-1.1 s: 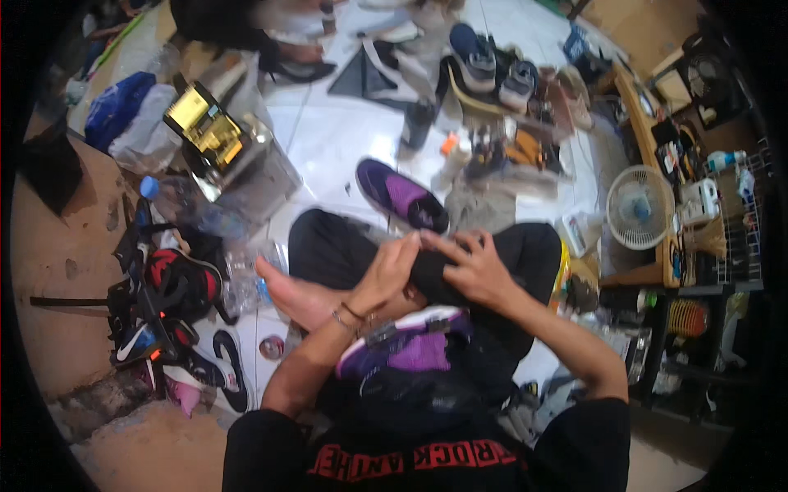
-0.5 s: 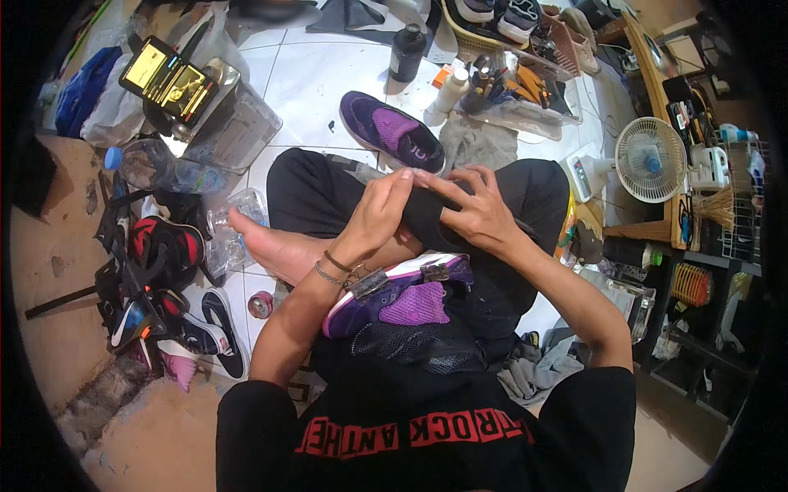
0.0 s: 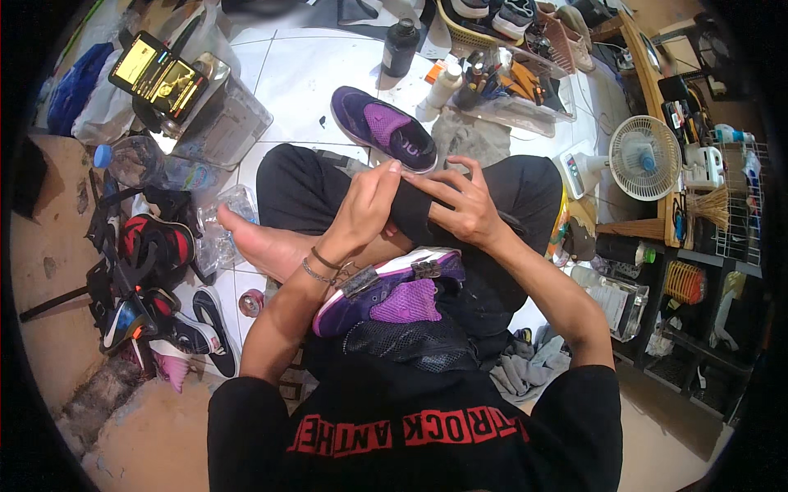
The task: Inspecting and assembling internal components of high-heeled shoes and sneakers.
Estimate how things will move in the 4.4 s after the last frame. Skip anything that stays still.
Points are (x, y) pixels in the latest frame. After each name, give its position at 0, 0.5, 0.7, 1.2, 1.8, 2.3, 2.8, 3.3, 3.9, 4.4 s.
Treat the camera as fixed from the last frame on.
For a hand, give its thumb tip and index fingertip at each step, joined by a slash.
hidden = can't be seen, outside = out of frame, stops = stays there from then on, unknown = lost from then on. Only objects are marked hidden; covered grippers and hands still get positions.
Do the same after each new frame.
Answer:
black high-heeled shoe: (414, 212) (411, 211) (409, 209) (409, 210) (408, 214) (420, 215) (419, 217) (423, 219) (442, 226) (438, 227)
grey-backed insole pad: hidden hidden hidden hidden (424, 217) (451, 222) (467, 217) (487, 231) (488, 227) (471, 219)
left hand: (396, 164)/(401, 185) (396, 162)/(396, 181) (393, 160)/(391, 179) (395, 158)/(393, 176) (385, 163)/(397, 182) (384, 169)/(394, 186) (375, 169)/(388, 183) (372, 166)/(387, 182) (467, 225)/(478, 193) (468, 227)/(469, 216)
right hand: (427, 213)/(441, 209) (425, 215)/(441, 213) (421, 212)/(435, 212) (418, 212)/(434, 211) (436, 221)/(440, 214) (473, 233)/(486, 230) (492, 220)/(490, 214) (505, 240)/(519, 231) (495, 236)/(522, 214) (471, 255)/(492, 235)

